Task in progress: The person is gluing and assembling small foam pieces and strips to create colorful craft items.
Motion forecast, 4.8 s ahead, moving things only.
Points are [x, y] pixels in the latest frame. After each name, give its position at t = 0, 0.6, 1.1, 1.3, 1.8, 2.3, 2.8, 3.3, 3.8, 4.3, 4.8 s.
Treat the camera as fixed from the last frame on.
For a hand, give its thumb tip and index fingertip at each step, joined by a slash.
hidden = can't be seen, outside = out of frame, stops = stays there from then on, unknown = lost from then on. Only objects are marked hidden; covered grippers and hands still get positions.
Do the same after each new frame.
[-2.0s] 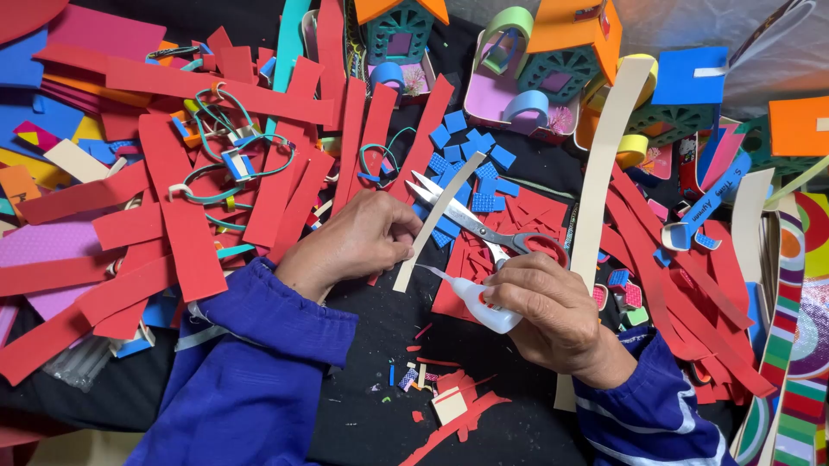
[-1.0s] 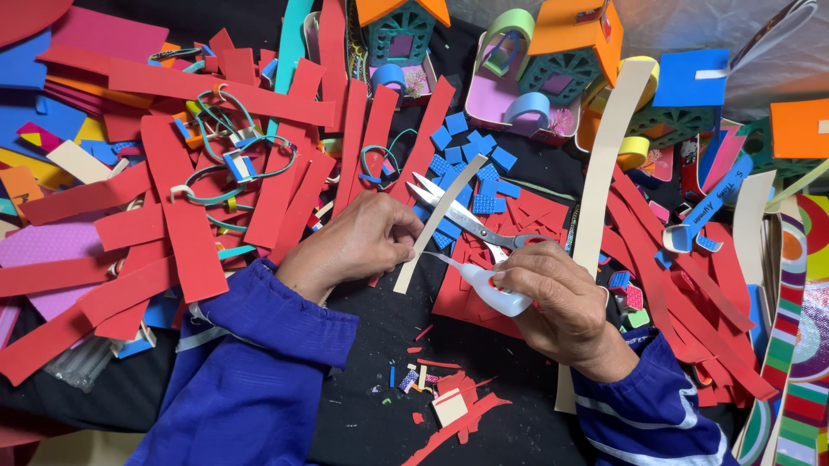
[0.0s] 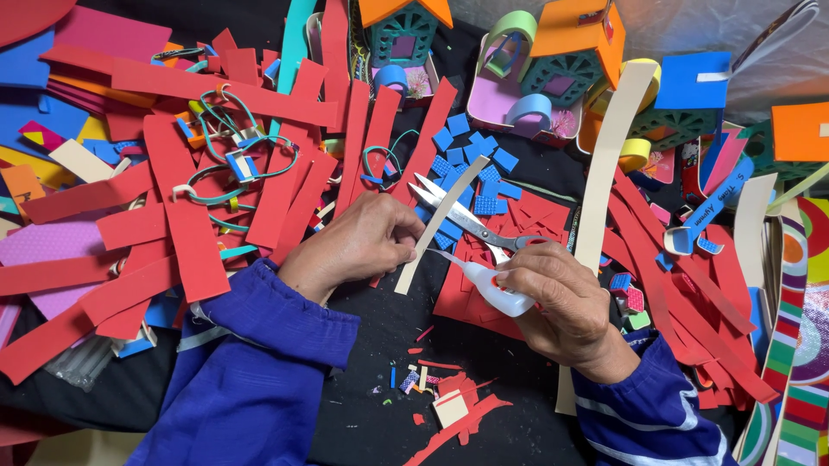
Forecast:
small white glue bottle: [497, 290] [498, 291] [503, 287] [504, 287] [508, 285] [638, 175] [558, 159] [556, 169] stops
narrow cream foam strip: [438, 219] [438, 218] [438, 219] [437, 219] [436, 219] [435, 217] [433, 215] [434, 213] [430, 203] stops
left hand: [409, 252]/[424, 240] [409, 252]/[424, 240] [408, 253]/[427, 239] [408, 253]/[427, 239] [410, 255]/[432, 235] [402, 251]/[420, 235] [406, 255]/[425, 222] [407, 254]/[427, 219] [411, 248]/[425, 208] stops
right hand: [495, 286]/[492, 282] [495, 285]/[494, 281] [502, 280]/[500, 277] [502, 278]/[501, 277] [510, 279]/[507, 276] [617, 186]/[650, 156] [543, 174]/[562, 156] [541, 183]/[567, 180] [566, 198]/[596, 202] [452, 245]/[442, 239] [469, 269]/[463, 270]

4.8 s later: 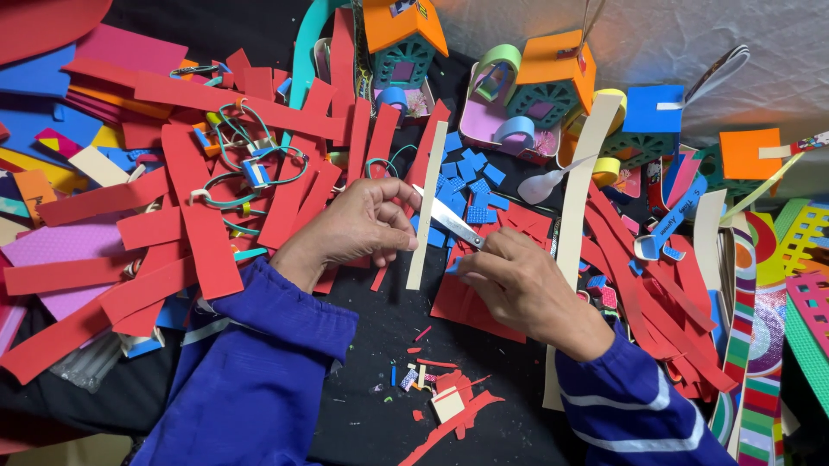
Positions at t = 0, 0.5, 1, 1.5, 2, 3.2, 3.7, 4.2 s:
narrow cream foam strip: [427, 206] [438, 220] [437, 220] [437, 219] [437, 219] [438, 224] stops
small blue foam square: hidden [473, 290] [456, 299] [455, 297] [449, 288] [425, 300] [422, 297] [420, 296]
left hand: [413, 248]/[424, 211] [419, 263]/[436, 226] [418, 261]/[433, 226] [417, 259]/[433, 227] [422, 256]/[428, 226] stops
right hand: [466, 270]/[461, 271] [485, 296]/[486, 284] [464, 294]/[460, 289] [462, 296]/[463, 283] [454, 298]/[456, 276] [426, 313]/[431, 289] [423, 308]/[426, 287] [421, 308]/[423, 288]

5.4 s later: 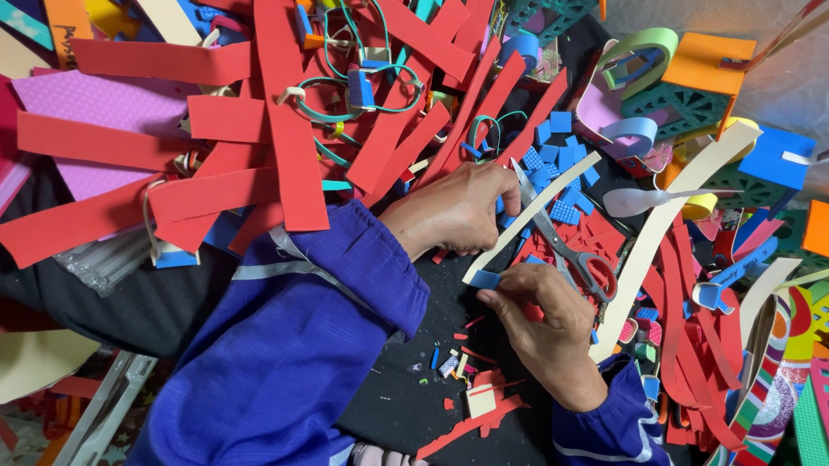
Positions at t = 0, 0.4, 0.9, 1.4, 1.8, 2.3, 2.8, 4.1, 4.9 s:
narrow cream foam strip: [527, 215] [534, 217] [540, 216] [546, 218] [544, 217] [539, 191] [551, 185] [561, 183] [581, 182]
small blue foam square: [486, 280] [488, 274] [490, 269] [491, 268] [492, 266] [507, 257] [515, 251] [521, 254] [539, 248]
left hand: [473, 233]/[509, 215] [482, 239]/[510, 218] [484, 241]/[513, 218] [483, 240]/[513, 219] [488, 239]/[514, 217] [491, 221]/[514, 203] [501, 226]/[523, 206] [504, 231]/[530, 220] [523, 234]/[550, 223]
right hand: [481, 293]/[505, 291] [497, 276]/[501, 275] [505, 268]/[508, 268] [506, 266]/[509, 266] [504, 268]/[511, 262] [520, 280]/[527, 272] [534, 262]/[525, 245] [522, 267]/[535, 242] [547, 264]/[554, 236]

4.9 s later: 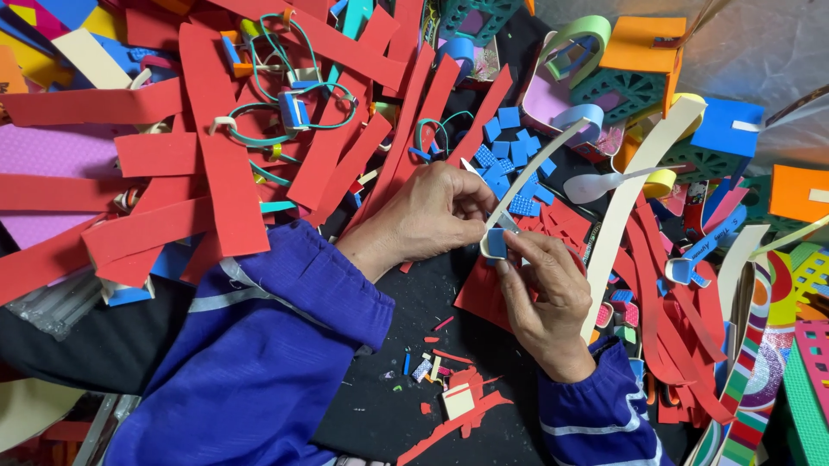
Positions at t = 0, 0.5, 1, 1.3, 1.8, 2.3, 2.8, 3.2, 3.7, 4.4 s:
narrow cream foam strip: [526, 173] [534, 186] [534, 189] [540, 196] [537, 201] [543, 198] [573, 184] [580, 175] [587, 185] [577, 153]
small blue foam square: [495, 242] [497, 242] [498, 245] [498, 246] [500, 245] [512, 241] [528, 234] [525, 232] [531, 238] [536, 234]
left hand: [478, 230]/[503, 216] [477, 237]/[500, 229] [477, 241]/[500, 232] [476, 243]/[502, 235] [481, 244]/[504, 235] [491, 249]/[512, 223] [511, 238]/[532, 208] [508, 231]/[534, 202] [520, 237]/[546, 214] [518, 239]/[535, 203]
right hand: [505, 257]/[508, 228] [513, 255]/[514, 236] [512, 258]/[509, 242] [512, 258]/[509, 243] [517, 251]/[511, 236] [534, 249]/[525, 235] [526, 260]/[543, 232] [525, 254]/[538, 234] [532, 255]/[538, 239] [548, 249]/[548, 233]

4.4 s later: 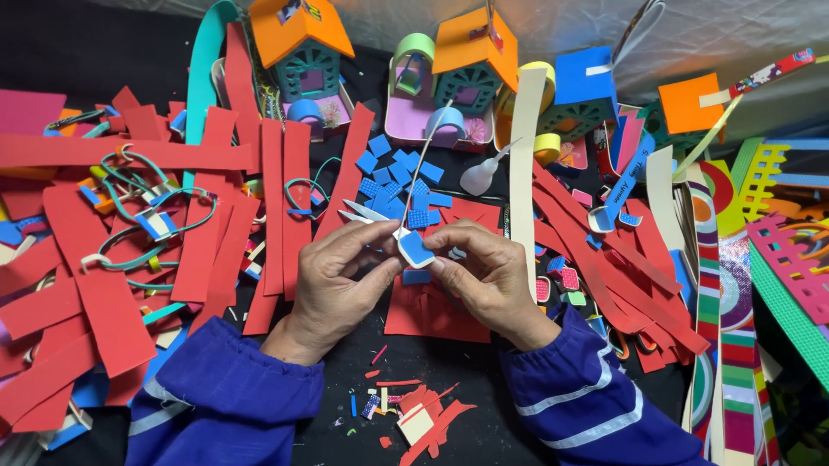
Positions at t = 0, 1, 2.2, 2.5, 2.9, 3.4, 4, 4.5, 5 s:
narrow cream foam strip: [420, 163] [460, 197] [448, 182] [448, 186] [432, 184] [394, 166] [424, 181] [380, 152] [361, 140]
small blue foam square: [414, 247] [422, 249] [415, 244] [410, 244] [390, 232] [360, 224] [381, 229] [354, 221] [332, 204]
scissors with grey and red handles: [368, 216] [368, 216] [368, 216] [368, 216] [368, 216] [368, 216] [368, 216] [418, 247] [427, 242]
left hand: [403, 257]/[398, 221] [411, 259]/[409, 225] [413, 264]/[402, 223] [426, 273]/[400, 224] [402, 253]/[388, 217] [339, 231]/[372, 202] [387, 248]/[377, 211] [353, 226]/[355, 195] [318, 216]/[336, 189]
right hand: [432, 257]/[427, 242] [440, 249]/[429, 238] [434, 248]/[426, 238] [427, 251]/[425, 240] [429, 253]/[437, 238] [452, 247]/[453, 235] [503, 214]/[503, 202] [462, 294]/[464, 270] [477, 289]/[463, 250]

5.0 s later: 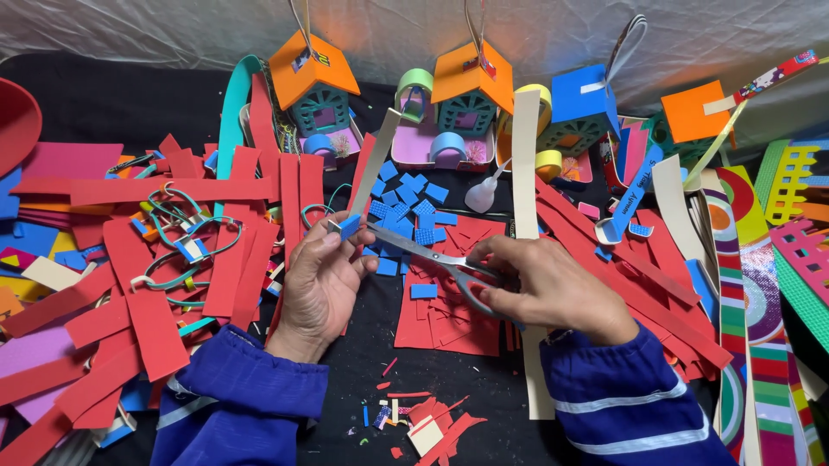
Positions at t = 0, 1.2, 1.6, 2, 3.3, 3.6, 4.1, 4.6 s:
narrow cream foam strip: [373, 167] [388, 170] [426, 196] [436, 200] [429, 188] [413, 203] [420, 263] [420, 263]
small blue foam square: [348, 225] [365, 230] [388, 248] [393, 251] [372, 257] [380, 261] [407, 263] [433, 299]
scissors with grey and red handles: [438, 258] [450, 233] [434, 248] [434, 248] [438, 243] [425, 253] stops
left hand: [336, 236]/[352, 212] [354, 250]/[366, 217] [383, 263]/[393, 234] [387, 266]/[396, 236] [376, 283]/[368, 245] [386, 274]/[374, 239] [414, 285]/[400, 247] [435, 314]/[416, 281]
right hand: [483, 301]/[471, 265] [478, 329]/[458, 227] [455, 342]/[442, 236] [452, 343]/[440, 236] [472, 287]/[468, 227] [463, 293]/[457, 253] [455, 288]/[463, 278] [452, 312]/[449, 307]

